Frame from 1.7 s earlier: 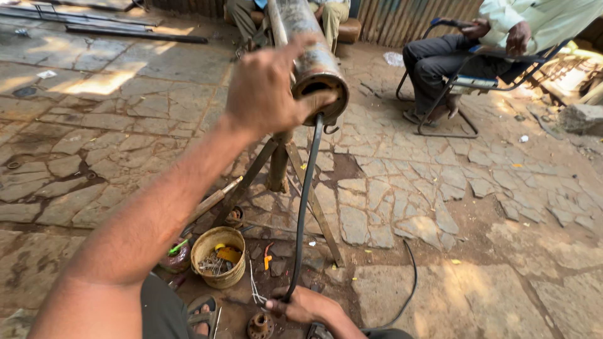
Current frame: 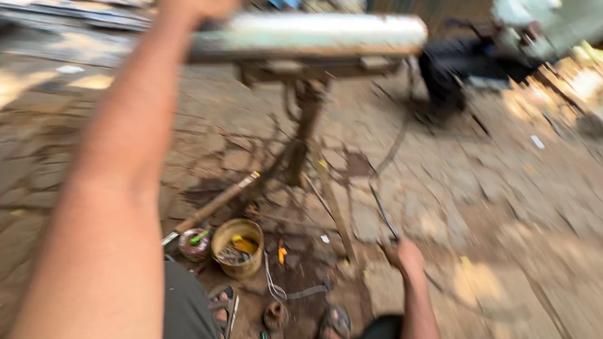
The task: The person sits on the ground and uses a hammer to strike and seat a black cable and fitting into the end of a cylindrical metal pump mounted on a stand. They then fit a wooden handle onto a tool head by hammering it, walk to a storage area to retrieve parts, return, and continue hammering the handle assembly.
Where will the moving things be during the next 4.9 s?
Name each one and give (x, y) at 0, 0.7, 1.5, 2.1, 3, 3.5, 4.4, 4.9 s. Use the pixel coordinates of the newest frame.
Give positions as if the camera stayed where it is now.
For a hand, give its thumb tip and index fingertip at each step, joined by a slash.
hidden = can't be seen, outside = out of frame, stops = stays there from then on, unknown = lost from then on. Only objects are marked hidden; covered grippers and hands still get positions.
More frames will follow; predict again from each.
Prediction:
cylindrical metal pump casing: hidden (314, 83) (354, 129) stops
black cable: (384, 215) (370, 247) (377, 254) stops
long rusty rotor shaft with yellow tip: (215, 205) (215, 205) (215, 205) (215, 205) (184, 166) (180, 151) (216, 248) (219, 274)
right hand: (376, 239)/(393, 238) (375, 250)/(386, 247) (374, 263)/(382, 256) (337, 285)/(340, 270) (327, 317)/(334, 303) (219, 222)/(202, 236) (233, 300)/(242, 275) (221, 264)/(232, 240)

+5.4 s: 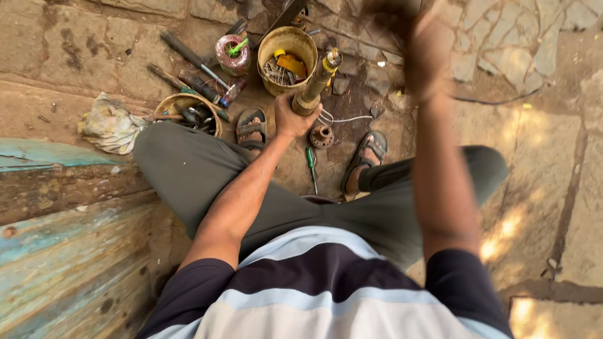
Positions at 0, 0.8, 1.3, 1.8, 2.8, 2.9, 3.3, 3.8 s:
long rusty rotor shaft with yellow tip: (311, 92) (350, 93) (392, 97) (395, 104) (342, 96) (344, 97) (360, 102) (345, 99)
yellow plastic bucket of parts: (286, 60) (286, 60) (286, 60) (286, 60) (286, 60) (286, 60) (282, 93) (259, 59)
left hand: (322, 106)/(311, 96) (292, 85)/(272, 49) (180, 166)/(167, 162) (158, 137)/(168, 142) (258, 70)/(249, 73) (284, 76)/(284, 99) (279, 120)/(278, 115) (266, 96)/(274, 96)
right hand: (413, 8)/outside (419, 31)/(399, 59) (497, 58)/(479, 75) (494, 58)/(473, 71) (427, 25)/(418, 57) (432, 29)/(422, 65) (445, 31)/(445, 71) (429, 41)/(422, 75)

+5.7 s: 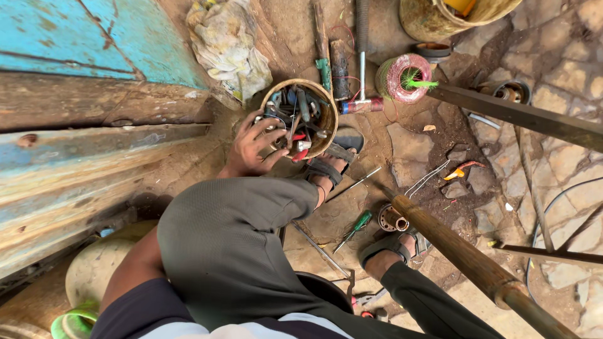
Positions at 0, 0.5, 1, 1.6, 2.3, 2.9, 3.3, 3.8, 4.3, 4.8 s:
long rusty rotor shaft with yellow tip: hidden hidden (466, 258) (484, 293) outside (483, 311) (483, 286) (486, 285) (496, 296) outside
steel wrench: (281, 127) (273, 112) (242, 85) (273, 100) (288, 115) stops
thin metal file: (353, 185) (353, 185) (353, 185) (353, 185) (353, 185) (353, 185) (369, 173) (380, 172) (388, 242) outside
left hand: (283, 150)/(283, 130) (269, 101)/(268, 95) (206, 61)/(197, 46) (251, 73)/(248, 56) (223, 102)/(220, 63) (375, 191)/(364, 183) (359, 176)/(359, 176) (386, 168)/(386, 161) (437, 238)/(435, 237) outside

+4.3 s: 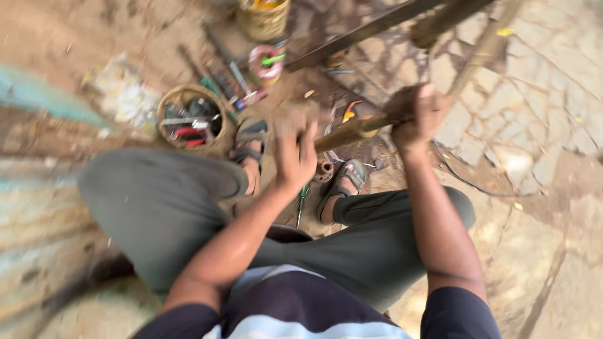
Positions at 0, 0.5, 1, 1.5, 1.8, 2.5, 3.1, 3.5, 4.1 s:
long rusty rotor shaft with yellow tip: (353, 132) (357, 146) (356, 141) (357, 137) (353, 141) (359, 139) stops
thin metal file: (302, 165) (329, 220) (320, 199) (308, 207) (317, 201) (311, 206) (307, 199) (316, 200) (318, 197)
left hand: (311, 128)/(313, 130) (344, 188)/(337, 193) (336, 181)/(330, 184) (331, 179)/(329, 179) (338, 184)/(335, 184) (335, 184)/(338, 179) (329, 177)/(327, 178) (334, 180)/(333, 181) (338, 180)/(336, 179)
right hand: (427, 95)/(410, 111) (412, 126)/(392, 145) (409, 125)/(395, 146) (423, 123)/(395, 134) (422, 120)/(395, 136) (423, 118)/(396, 138) (418, 131)/(396, 149) (433, 114)/(402, 132) (434, 119)/(402, 137)

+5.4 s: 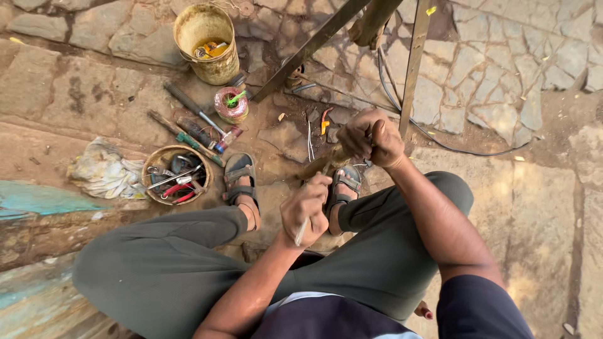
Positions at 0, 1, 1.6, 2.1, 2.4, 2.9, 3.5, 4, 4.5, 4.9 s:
thin metal file: (303, 226) (305, 220) (322, 237) (324, 232) (328, 220) (319, 228) (320, 230) (318, 219) (311, 229) (311, 226)
left hand: (322, 198)/(323, 195) (322, 196)/(321, 194) (332, 210)/(332, 207) (332, 206)/(332, 203) (336, 205)/(336, 201) (331, 206)/(331, 200) (331, 206)/(331, 199) (328, 200)/(329, 193) (323, 201)/(326, 196) (324, 196)/(326, 192)
right hand: (386, 129)/(374, 149) (370, 135)/(379, 160) (373, 117)/(377, 145) (366, 118)/(371, 147) (363, 116)/(367, 146) (360, 121)/(366, 149) (363, 117)/(367, 144) (361, 121)/(365, 147) (366, 124)/(370, 148) (364, 127)/(370, 150)

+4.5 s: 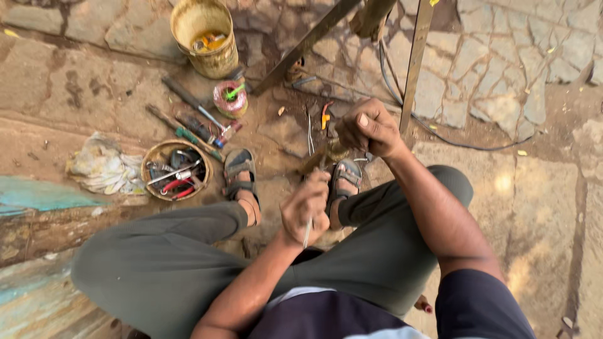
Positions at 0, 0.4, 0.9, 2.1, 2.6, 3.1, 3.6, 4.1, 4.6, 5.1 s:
long rusty rotor shaft with yellow tip: (327, 153) (328, 153) (330, 155) (330, 149) (329, 153) (328, 148) (327, 150) (328, 147) (327, 150) (336, 128)
thin metal file: (309, 226) (310, 223) (300, 230) (324, 229) (323, 221) (318, 229) (321, 212) (315, 225) (320, 208) (214, 163)
left hand: (322, 198)/(325, 194) (323, 193)/(325, 189) (315, 196)/(314, 202) (336, 206)/(337, 201) (334, 197)/(335, 198) (331, 200)/(330, 199) (328, 198)/(332, 193) (328, 202)/(332, 189) (329, 191)/(335, 186) (203, 155)/(202, 152)
right hand: (365, 121)/(369, 145) (363, 124)/(370, 147) (358, 110)/(365, 138) (351, 112)/(356, 139) (348, 109)/(352, 137) (346, 104)/(342, 132) (344, 104)/(338, 131) (345, 102)/(340, 127) (341, 99)/(336, 124) (400, 49)/(383, 70)

